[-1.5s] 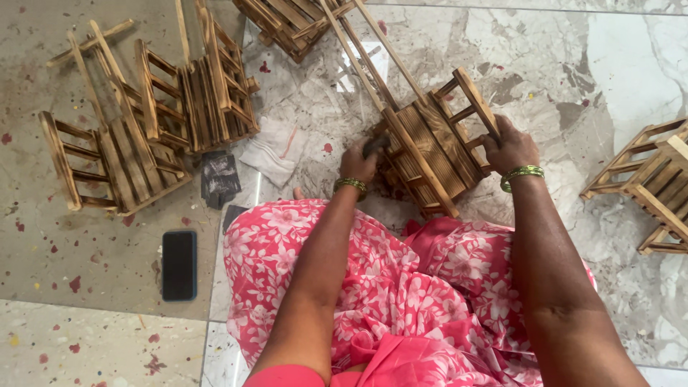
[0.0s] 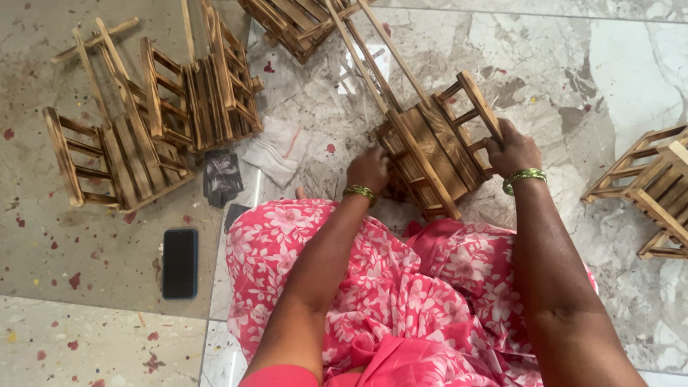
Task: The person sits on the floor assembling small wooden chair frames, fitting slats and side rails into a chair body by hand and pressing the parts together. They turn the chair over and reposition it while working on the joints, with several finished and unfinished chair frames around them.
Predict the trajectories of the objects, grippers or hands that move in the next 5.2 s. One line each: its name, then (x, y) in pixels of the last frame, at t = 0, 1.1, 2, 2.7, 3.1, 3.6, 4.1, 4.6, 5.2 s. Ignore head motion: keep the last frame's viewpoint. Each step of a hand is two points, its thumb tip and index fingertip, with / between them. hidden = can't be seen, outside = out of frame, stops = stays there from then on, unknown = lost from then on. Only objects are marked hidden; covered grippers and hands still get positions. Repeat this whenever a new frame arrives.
small dark sandpaper piece: (385, 157) (379, 160) hidden (377, 154) (378, 161) (370, 160) (362, 158) (384, 172) (385, 170)
left hand: (383, 160)/(382, 157) (386, 166)/(378, 156) (392, 172)/(385, 169) (383, 155)/(375, 149) (387, 162)/(385, 158) (403, 198)/(402, 184) (364, 158)/(355, 159) (385, 179)/(380, 175) (389, 189)/(388, 181)

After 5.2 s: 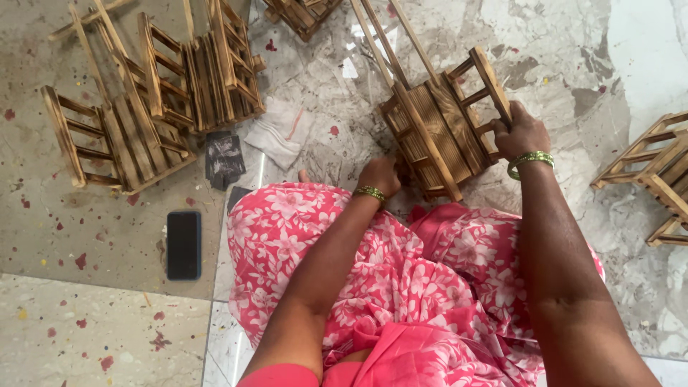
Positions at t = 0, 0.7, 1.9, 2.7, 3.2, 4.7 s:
small wooden cart frame with side rails and long poles: (439, 124) (438, 116) (437, 114) (436, 114) (437, 114) (441, 109)
small dark sandpaper piece: (389, 154) (390, 152) (402, 158) (401, 159) (401, 160) (528, 120)
left hand: (394, 174)/(393, 166) (392, 158)/(392, 142) (409, 164)/(402, 153) (407, 164)/(396, 155) (409, 163)/(396, 154) (408, 155)/(390, 117)
right hand: (493, 122)/(503, 112) (492, 124)/(502, 115) (490, 126)/(499, 116) (490, 125)/(499, 114) (490, 124)/(499, 113) (521, 125)/(529, 109)

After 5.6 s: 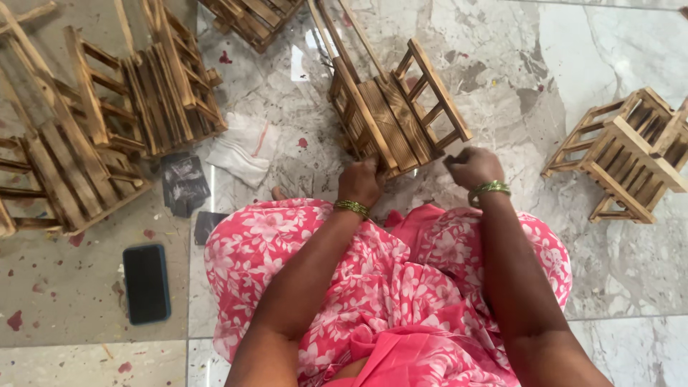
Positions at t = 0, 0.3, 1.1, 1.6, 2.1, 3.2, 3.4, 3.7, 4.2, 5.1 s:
small wooden cart frame with side rails and long poles: (387, 116) (395, 116) (392, 117) (390, 116) (394, 128) (364, 107) (367, 106) stops
small dark sandpaper piece: (453, 161) (461, 152) (452, 156) (480, 142) (478, 154) (414, 139) hidden hidden hidden (414, 151)
left hand: (387, 169)/(379, 161) (394, 174)/(392, 166) (398, 174)/(399, 163) (404, 174)/(400, 169) (405, 187)/(408, 182) (354, 142)/(319, 128) (361, 145)/(332, 131) (362, 145)/(340, 136) (361, 147)/(336, 133) (361, 148)/(336, 129)
right hand: (446, 158)/(457, 159) (456, 147)/(458, 147) (452, 142)/(452, 141) (477, 131)/(480, 128) (485, 137)/(481, 136) (406, 144)/(401, 135) (406, 145)/(400, 134) (407, 151)/(404, 144) (404, 155)/(405, 144) (415, 145)/(406, 147)

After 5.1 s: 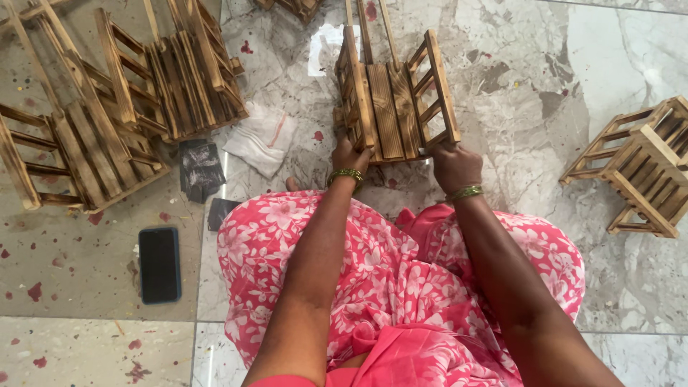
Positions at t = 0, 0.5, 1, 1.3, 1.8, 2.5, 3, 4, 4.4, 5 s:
small dark sandpaper piece: (429, 151) (434, 153) (456, 153) (441, 159) (434, 165) (438, 162) (444, 167) (455, 164) (450, 169) (459, 163)
left hand: (376, 145)/(351, 124) (375, 142)/(353, 122) (389, 147)/(359, 133) (395, 157)/(370, 137) (394, 155)/(366, 133) (385, 154)/(355, 134) (387, 157)/(356, 141) stops
right hand: (431, 144)/(421, 146) (431, 146)/(423, 152) (448, 138)/(453, 137) (436, 146)/(440, 144) (428, 152)/(429, 153) (429, 156)/(423, 158) (441, 152)/(441, 150) (445, 150)/(446, 146) (446, 153)/(447, 152) (452, 150)/(457, 150)

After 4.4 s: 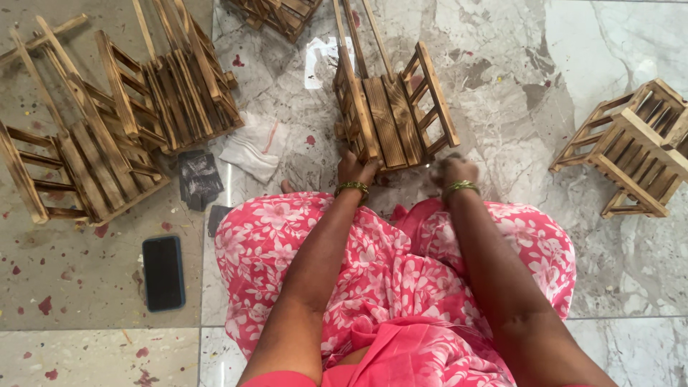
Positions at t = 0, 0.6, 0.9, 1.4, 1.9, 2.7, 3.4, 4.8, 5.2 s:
small wooden cart frame with side rails and long poles: (387, 115) (385, 115) (386, 115) (387, 116) (386, 116) (386, 134) (404, 160) (407, 165) (409, 164)
small dark sandpaper piece: (443, 166) (452, 159) (414, 167) (439, 165) (423, 132) (406, 148) hidden (394, 125) hidden
left hand: (385, 157)/(352, 146) (384, 159)/(352, 147) (385, 157)/(351, 146) (385, 160)/(351, 147) (384, 169)/(346, 140) (340, 183)/(335, 162) (387, 144)/(370, 137) (390, 136)/(386, 135) (390, 134)/(386, 135)
right hand: (438, 151)/(439, 149) (444, 148)/(448, 147) (413, 149)/(414, 150) (439, 154)/(442, 153) (421, 134)/(422, 131) (404, 149)/(406, 145) (392, 124)/(391, 122) (390, 124)/(388, 122) (398, 143)/(392, 143)

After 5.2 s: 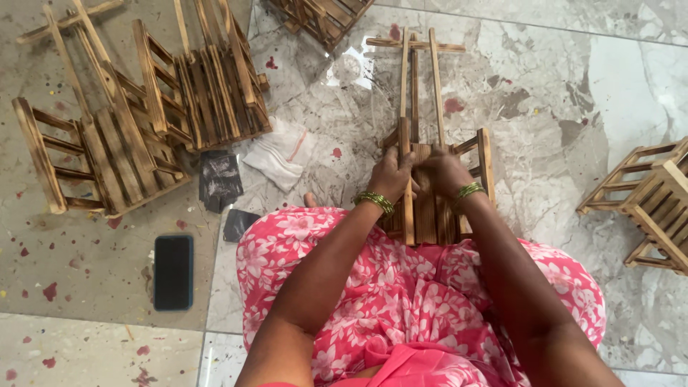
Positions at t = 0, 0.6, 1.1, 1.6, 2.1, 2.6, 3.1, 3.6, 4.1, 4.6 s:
small wooden cart frame with side rails and long poles: (430, 185) (429, 185) (428, 186) (426, 186) (426, 185) (425, 183) (427, 184) (426, 185) (425, 180) (420, 168)
small dark sandpaper piece: hidden hidden hidden hidden hidden (419, 143) (418, 159) (418, 171) stops
left hand: (415, 152)/(409, 152) (416, 152)/(409, 151) (414, 152)/(409, 151) (409, 152)/(404, 154) (410, 152)/(405, 153) (411, 152)/(406, 153) (413, 151)/(406, 150) (412, 152)/(407, 151) (411, 187)/(378, 149) (397, 150)/(384, 117)
right hand: (421, 161)/(414, 161) (434, 169)/(433, 168) (414, 169)/(413, 166) (403, 157)/(404, 160) (403, 152)/(404, 156) (418, 140)/(417, 138) (426, 173)/(420, 172) (411, 174)/(416, 175) (424, 205)/(415, 198) (428, 179)/(430, 158)

